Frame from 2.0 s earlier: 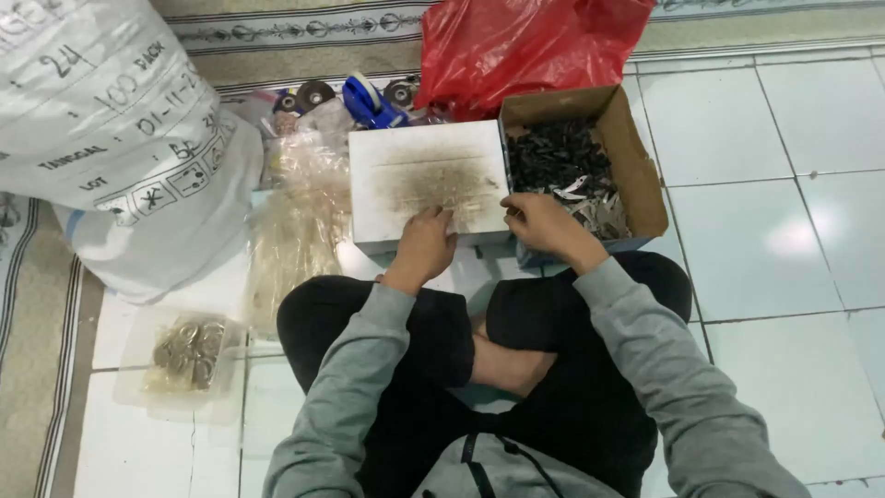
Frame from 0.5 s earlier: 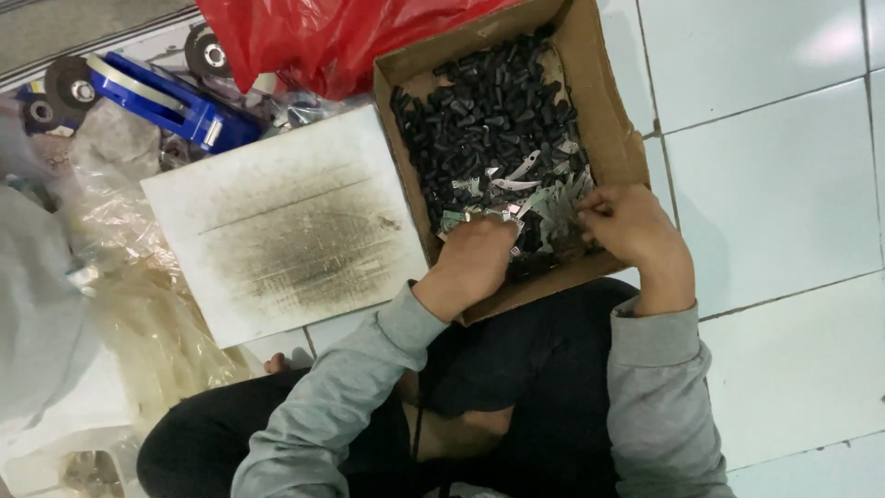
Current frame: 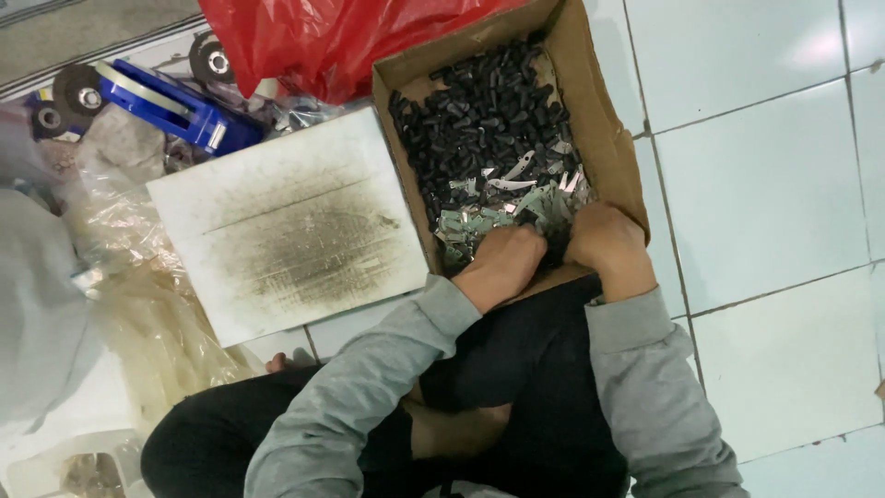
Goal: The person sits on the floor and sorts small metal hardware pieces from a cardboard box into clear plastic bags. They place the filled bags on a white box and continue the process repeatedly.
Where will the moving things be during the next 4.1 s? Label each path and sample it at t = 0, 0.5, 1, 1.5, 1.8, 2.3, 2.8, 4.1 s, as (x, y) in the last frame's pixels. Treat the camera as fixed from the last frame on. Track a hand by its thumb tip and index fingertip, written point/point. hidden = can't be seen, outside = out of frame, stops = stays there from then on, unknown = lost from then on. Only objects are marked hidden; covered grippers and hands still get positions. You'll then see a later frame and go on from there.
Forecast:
left hand: (532, 248)/(524, 262) (522, 229)/(519, 235) (466, 207)/(478, 193) (456, 240)/(457, 222) (443, 267)/(452, 244) (480, 271)/(486, 248) (476, 274)/(483, 254) (288, 260)/(281, 246)
right hand: (577, 249)/(578, 239) (577, 227)/(571, 223) (567, 209)/(567, 193) (553, 219)/(568, 206) (567, 203)/(573, 206) (577, 196)/(574, 206) (580, 212)/(591, 210) (324, 235)/(323, 213)

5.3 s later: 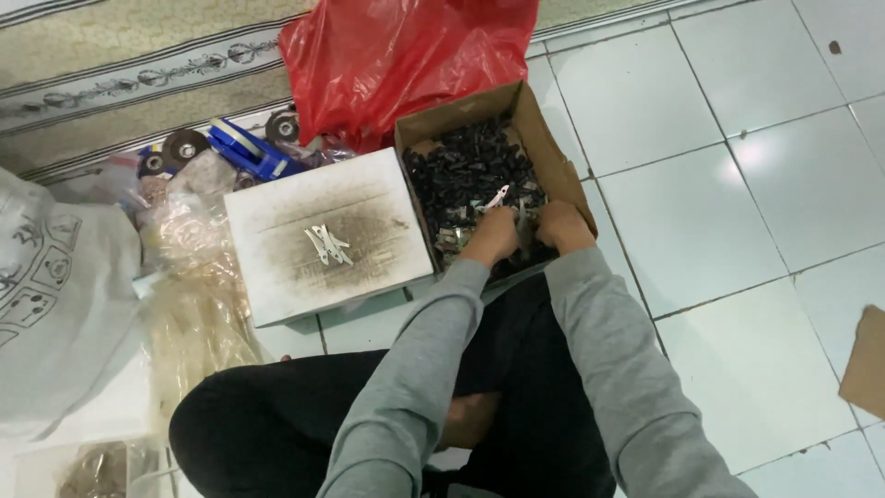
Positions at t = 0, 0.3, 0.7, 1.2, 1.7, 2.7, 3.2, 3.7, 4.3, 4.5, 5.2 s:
bunch of flat silver metal pieces: hidden hidden hidden hidden (498, 188) (455, 186) (336, 230) hidden hidden hidden hidden
left hand: (511, 233)/(515, 229) (517, 228)/(519, 213) (546, 228)/(550, 212) (522, 217)/(523, 208) (508, 196)/(504, 190) (448, 177)/(446, 169) (325, 241)/(322, 232) (310, 257)/(314, 255) (464, 220)/(464, 213) (491, 209)/(482, 202) (493, 211)/(493, 212)
right hand: (544, 230)/(547, 232) (551, 222)/(549, 230) (557, 212)/(559, 213) (548, 232)/(546, 221) (534, 230)/(539, 233) (475, 195)/(478, 197) (343, 225)/(348, 214) (351, 226)/(339, 216) (527, 211)/(538, 199) (525, 222)/(530, 201) (527, 216)/(524, 210)

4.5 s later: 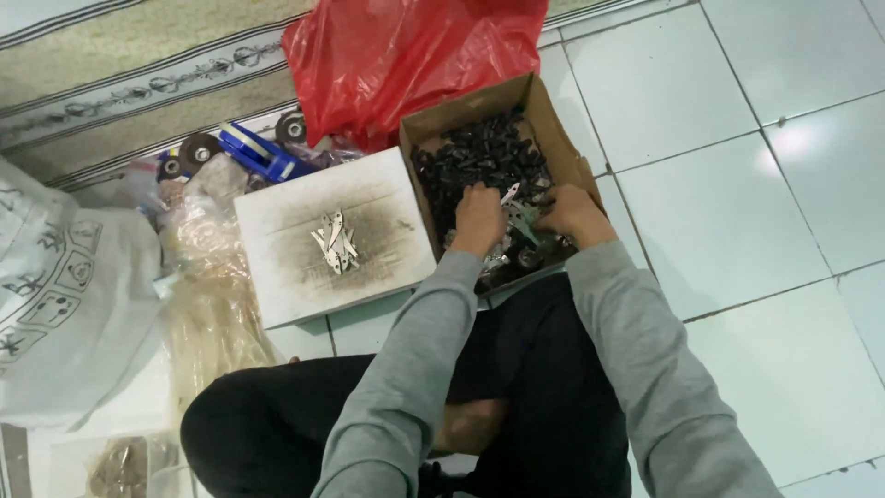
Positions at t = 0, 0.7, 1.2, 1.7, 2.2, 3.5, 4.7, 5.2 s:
bunch of flat silver metal pieces: hidden hidden (539, 201) (536, 212) (528, 211) (353, 229) hidden hidden
left hand: (502, 212)/(492, 205) (503, 213)/(504, 214) (518, 207)/(518, 202) (532, 222)/(530, 213) (526, 218)/(519, 204) (346, 243)/(344, 233) (330, 282)/(310, 241) (200, 358)/(189, 364)
right hand: (537, 224)/(543, 202) (540, 218)/(537, 212) (546, 207)/(546, 204) (549, 212)/(546, 209) (547, 214)/(546, 213) (363, 227)/(366, 221) (356, 281)/(345, 237) (340, 288)/(342, 232)

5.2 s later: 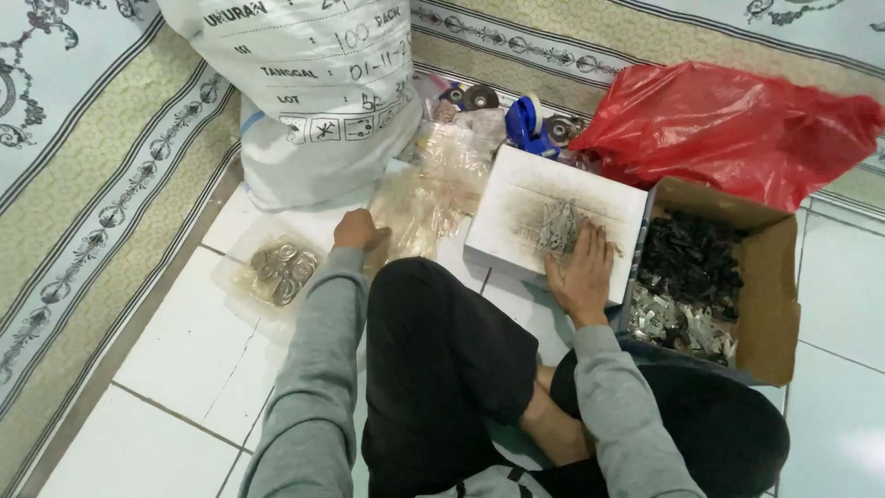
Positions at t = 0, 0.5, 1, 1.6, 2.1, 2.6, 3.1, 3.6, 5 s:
small clear plastic bag: hidden hidden (576, 278) (548, 326) (548, 315) (555, 327) (561, 321) (564, 310) (574, 334)
left hand: (385, 231)/(369, 229) (356, 211)/(356, 210) (567, 283)/(572, 289) (541, 321)/(522, 331) (557, 321)/(542, 330) (546, 314)/(544, 315) (556, 322)/(550, 311) (565, 326)/(552, 277) (567, 329)/(566, 325)
right hand: (546, 257)/(585, 220) (574, 253)/(616, 222) (645, 283)/(622, 267) (604, 324)/(621, 316) (572, 322)/(570, 322) (563, 336)/(569, 323) (569, 320)/(559, 303) (566, 325)/(585, 289) (582, 330)/(582, 315)

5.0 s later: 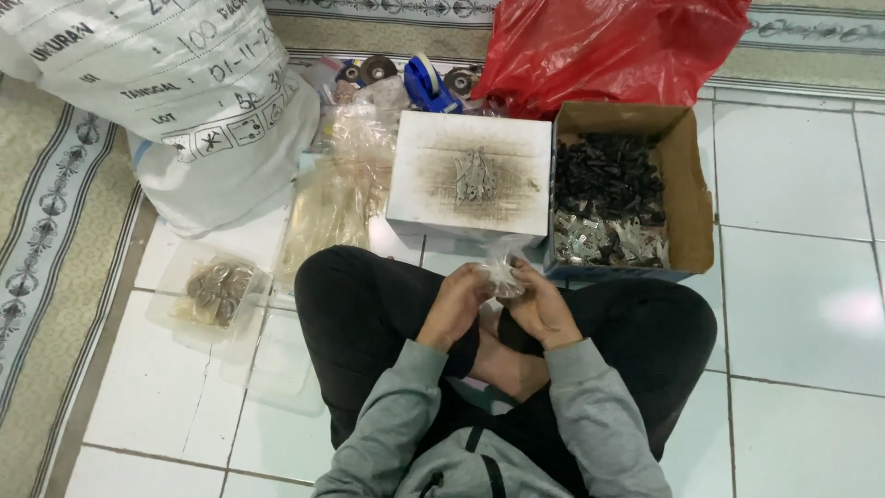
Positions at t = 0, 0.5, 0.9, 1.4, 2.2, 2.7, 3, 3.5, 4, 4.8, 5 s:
small clear plastic bag: (501, 274) (481, 271) (480, 282) (484, 265) (491, 279) (438, 150) (455, 167) (456, 171) (453, 162) (452, 158) (427, 132)
left hand: (491, 271)/(491, 268) (459, 277)/(458, 266) (474, 269)/(476, 263) (486, 282)/(471, 243) (473, 292)/(474, 280) (422, 168)/(421, 144) (445, 190)/(441, 165) (441, 185)/(441, 179) (441, 174)/(438, 171) (445, 169)/(443, 163) (419, 149)/(416, 144)
right hand: (508, 268)/(506, 254) (500, 281)/(502, 270) (492, 279)/(490, 277) (494, 283)/(502, 251) (502, 285)/(501, 260) (479, 199)/(504, 190) (465, 190)/(492, 173) (487, 185)/(489, 182) (506, 176)/(510, 167) (464, 159)/(463, 144) (491, 165)/(497, 154)

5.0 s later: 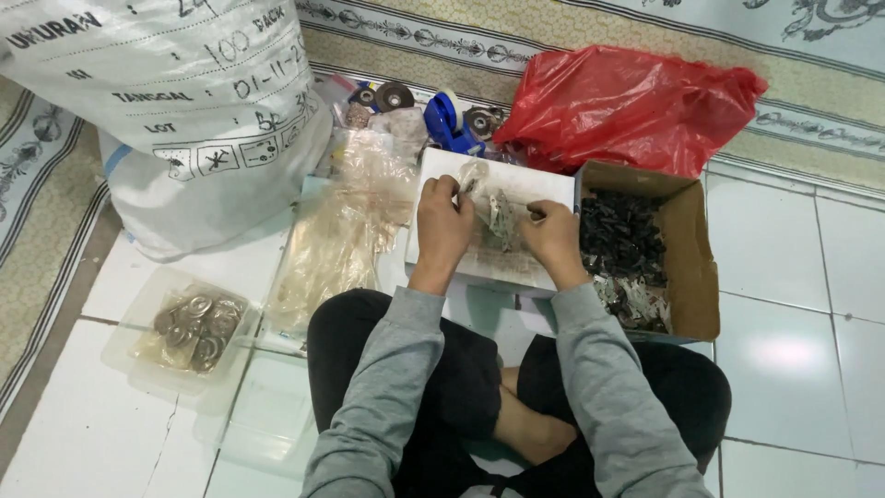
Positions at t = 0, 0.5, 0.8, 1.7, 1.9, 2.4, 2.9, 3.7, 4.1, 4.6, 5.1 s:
small clear plastic bag: (470, 181) (478, 210) (479, 209) (487, 216) (486, 216) (489, 213) (477, 200) (479, 211) (486, 217) (477, 211) (476, 220)
left hand: (459, 197)/(456, 192) (472, 223)/(464, 218) (468, 223)/(462, 220) (475, 215)/(480, 213) (469, 212)/(471, 208) (481, 213)/(485, 214) (465, 202)/(468, 197) (468, 212)/(470, 210) (474, 212)/(475, 209) (462, 202)/(464, 199) (462, 208)/(462, 206)
right hand: (523, 218)/(528, 206) (493, 223)/(502, 217) (503, 221)/(504, 222) (494, 219)/(494, 222) (487, 222)/(490, 223) (483, 208)/(485, 200) (491, 246)/(520, 230) (509, 235)/(514, 232) (516, 232)/(512, 227) (519, 212)/(522, 199) (491, 229)/(495, 216)

